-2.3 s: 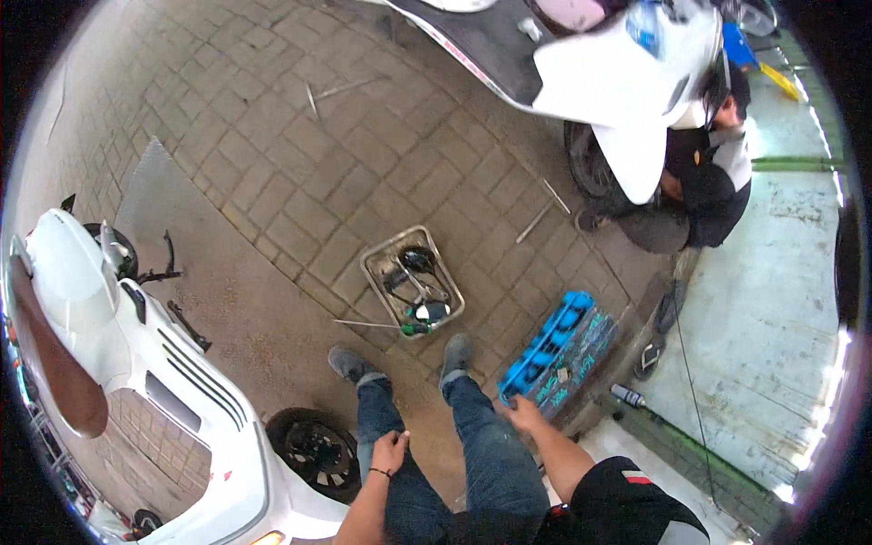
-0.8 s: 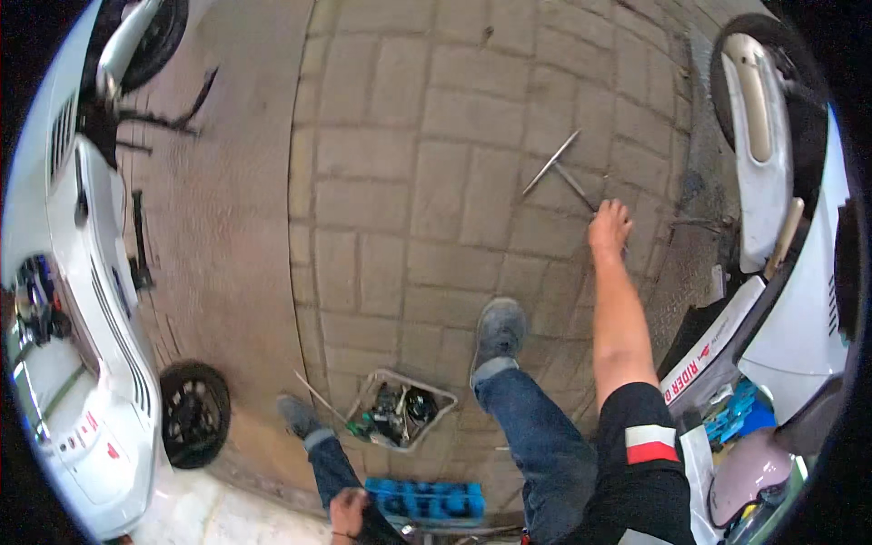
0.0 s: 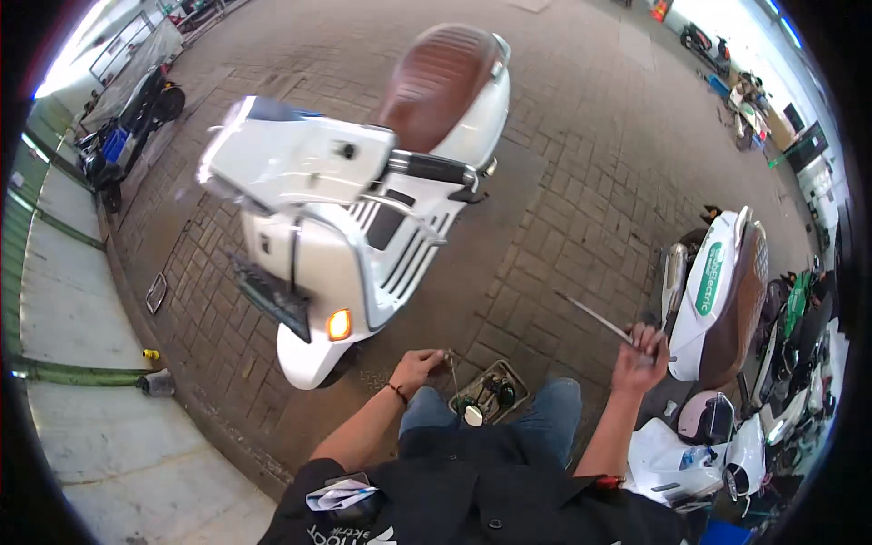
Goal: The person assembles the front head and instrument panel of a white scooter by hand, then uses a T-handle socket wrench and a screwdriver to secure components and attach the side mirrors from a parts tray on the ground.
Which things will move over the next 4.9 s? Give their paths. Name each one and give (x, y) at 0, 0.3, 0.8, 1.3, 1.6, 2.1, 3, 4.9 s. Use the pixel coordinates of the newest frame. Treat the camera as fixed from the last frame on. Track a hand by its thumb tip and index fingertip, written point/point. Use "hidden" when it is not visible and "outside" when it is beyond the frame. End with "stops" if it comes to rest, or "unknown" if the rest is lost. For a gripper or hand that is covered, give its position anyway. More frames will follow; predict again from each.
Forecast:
T-handle socket wrench: (609, 326) (431, 436) outside (211, 495) (136, 363) (123, 335) (216, 310) (219, 272)
left hand: (442, 352)/(447, 356) (366, 326)/(385, 329) (318, 410)/(333, 420) (210, 376)/(225, 387) (151, 288)/(163, 295) (141, 263)/(150, 270) (246, 257)/(261, 253) (237, 265)/(246, 280)
right hand: (671, 342)/(651, 350) (595, 504)/(570, 499) outside (287, 536)/(293, 519) (207, 436)/(210, 420) (189, 404)/(192, 391) (221, 369)/(227, 361) (192, 363)/(192, 385)

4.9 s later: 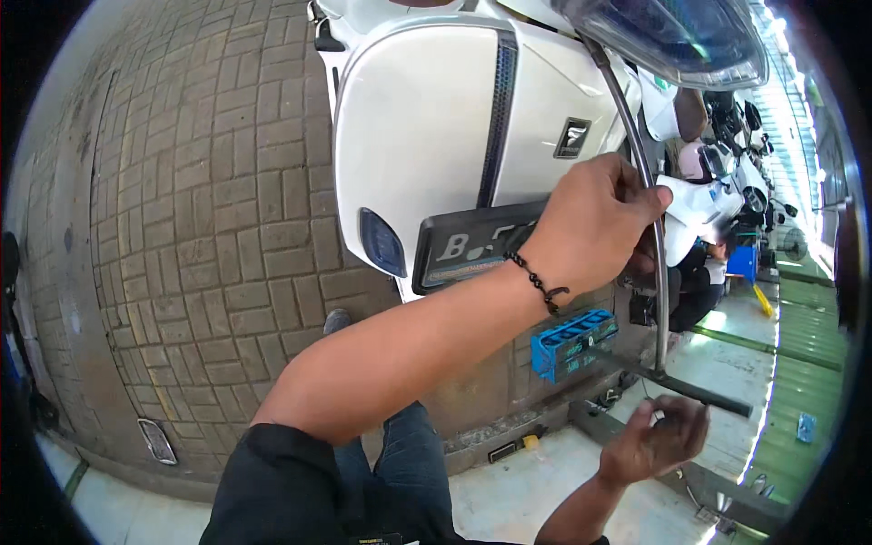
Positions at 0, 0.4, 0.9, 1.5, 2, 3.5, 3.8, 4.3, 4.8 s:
T-handle socket wrench: (658, 232) (663, 223) (666, 211) (665, 202) (664, 212) (680, 196) (693, 194) (715, 197) (693, 187)
left hand: (668, 188)/(649, 208) (677, 199)/(661, 210) (696, 194)/(669, 201) (673, 168)/(673, 185) (664, 147)/(668, 168) (663, 119)/(664, 131) (663, 100)/(664, 114) (666, 95)/(678, 109) (663, 94)/(675, 117)
right hand: (662, 410)/(706, 401) (687, 372)/(665, 359) (657, 384)/(692, 368) (707, 372)/(654, 375) (685, 367)/(663, 386) (712, 368)/(698, 380) (746, 357)/(701, 372) (774, 380)/(740, 369) (740, 368)/(707, 360)

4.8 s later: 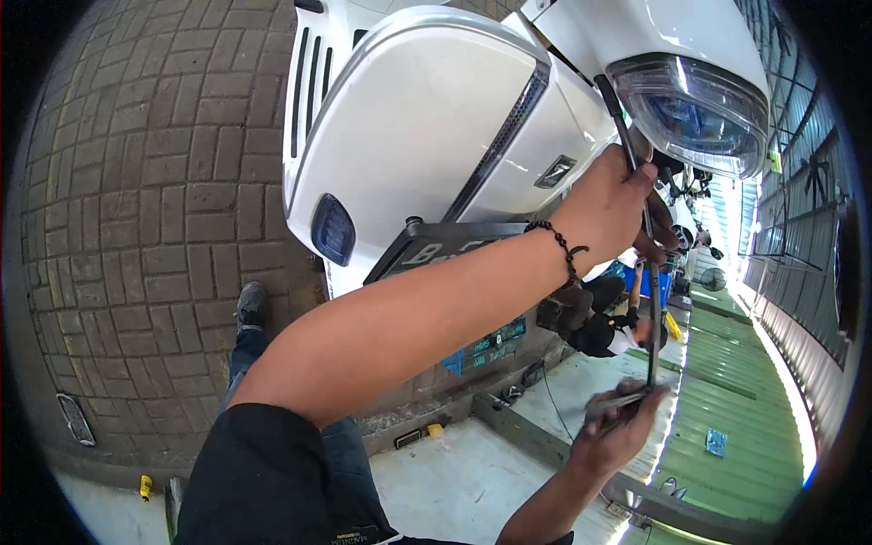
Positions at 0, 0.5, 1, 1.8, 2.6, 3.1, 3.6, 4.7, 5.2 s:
T-handle socket wrench: (650, 238) (628, 240) (633, 253) (653, 253) (630, 250) (665, 277) (680, 334) (613, 282) (494, 401)
white scooter handlebar head: (668, 57) (668, 57) (668, 57) (668, 57) (668, 57) (668, 57) (668, 57) (668, 57) (627, 19)
left hand: (653, 160)/(653, 178) (639, 161)/(635, 178) (655, 235)/(649, 249) (671, 216)/(665, 239) (653, 398)/(704, 348) (671, 362)/(693, 338) (565, 406)/(585, 406) (635, 458)/(698, 387) outside
right hand: (663, 389)/(633, 379) (596, 407)/(625, 367) (648, 392)/(643, 383) (673, 407)/(641, 373) (571, 318)/(563, 303) (623, 341)/(608, 306) (637, 392)/(680, 399) (564, 370)/(588, 346) (470, 413)/(472, 408)

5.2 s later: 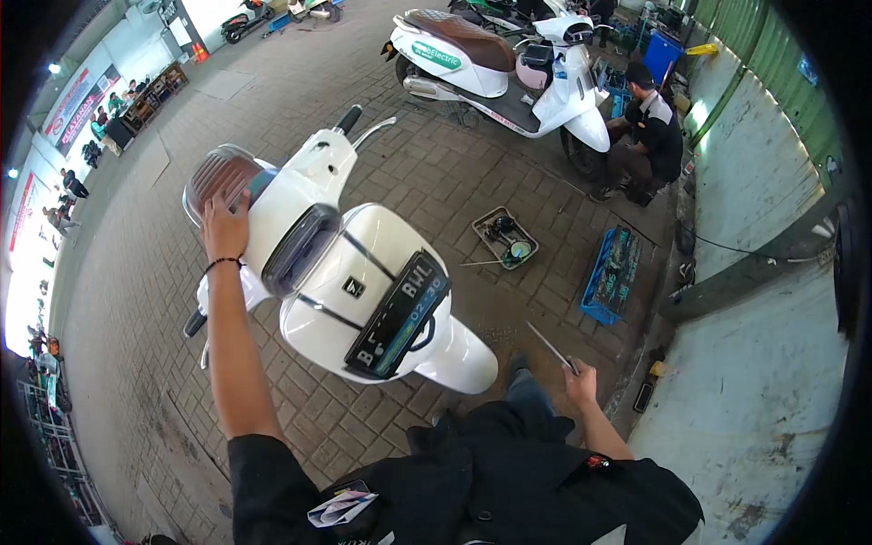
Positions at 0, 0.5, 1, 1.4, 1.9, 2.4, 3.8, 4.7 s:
T-handle socket wrench: (555, 350) (587, 279) (535, 260) (531, 262) (535, 240) hidden (511, 225) (511, 225)
white scooter handlebar head: (286, 218) (249, 256) (228, 216) hidden hidden hidden hidden hidden
left hand: (242, 194)/(225, 198) (184, 243)/(183, 259) (349, 327)/(334, 339) (401, 334)/(391, 345) (416, 306)/(408, 313) (526, 260)/(524, 262) (523, 253)/(519, 254) (515, 250)/(511, 252)
right hand: (564, 368)/(567, 362) (586, 308)/(591, 313) (545, 289)/(545, 290) (552, 286)/(556, 290) (556, 278)/(560, 281) (513, 254)/(516, 248) (504, 237)/(503, 236) (499, 236)/(497, 234)

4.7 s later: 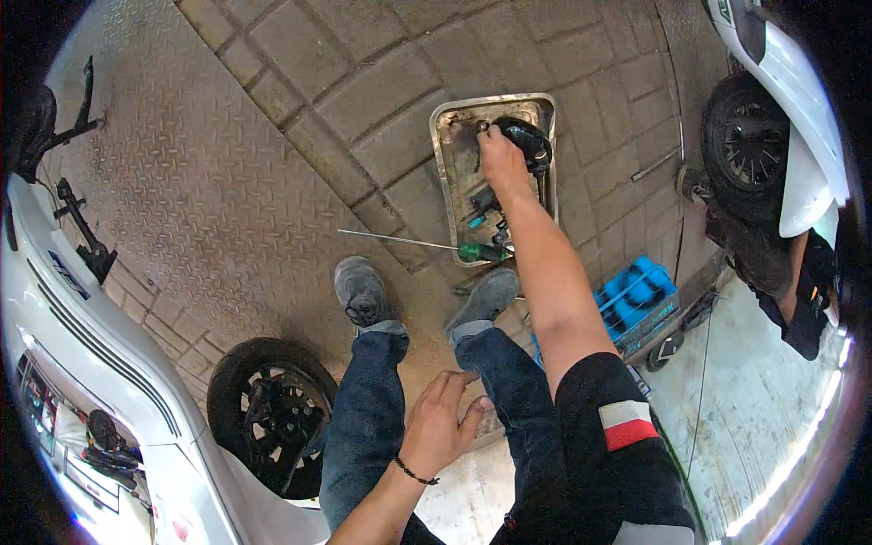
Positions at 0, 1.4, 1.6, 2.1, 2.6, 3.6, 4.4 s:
long green-handled screwdriver: (422, 243) (422, 243) (422, 243) (422, 243) (422, 243) (448, 257) hidden
silver combination wrench: (485, 135) (496, 160) (496, 160) (496, 160) (496, 160) (496, 160) hidden
small screws: hidden hidden hidden (427, 342) (429, 387) (436, 508) hidden
left hand: (481, 400)/(472, 378) (493, 400)/(486, 380) (490, 395)/(483, 378) (383, 342)/(426, 325) (398, 348)/(418, 379) (423, 517)/(443, 478) unknown
right hand: (485, 149)/(484, 141) (449, 137)/(445, 127) (447, 136)/(446, 129) (443, 343)/(431, 326) (444, 319)/(439, 293) (496, 297)/(500, 279) unknown

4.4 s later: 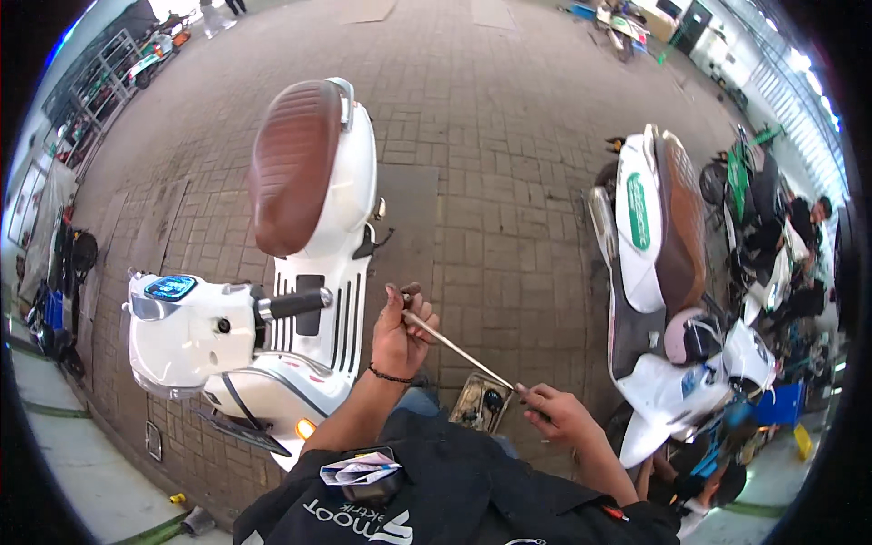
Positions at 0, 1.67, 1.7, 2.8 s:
long green-handled screwdriver: (480, 365) (339, 319) (336, 320) (302, 341)
left hand: (383, 286)/(418, 290) (259, 352)/(266, 353) (256, 352)/(260, 355) (251, 354)/(254, 361)
right hand: (530, 414)/(517, 385) (404, 309)/(373, 309) (400, 312)/(369, 312) (363, 346)/(337, 340)

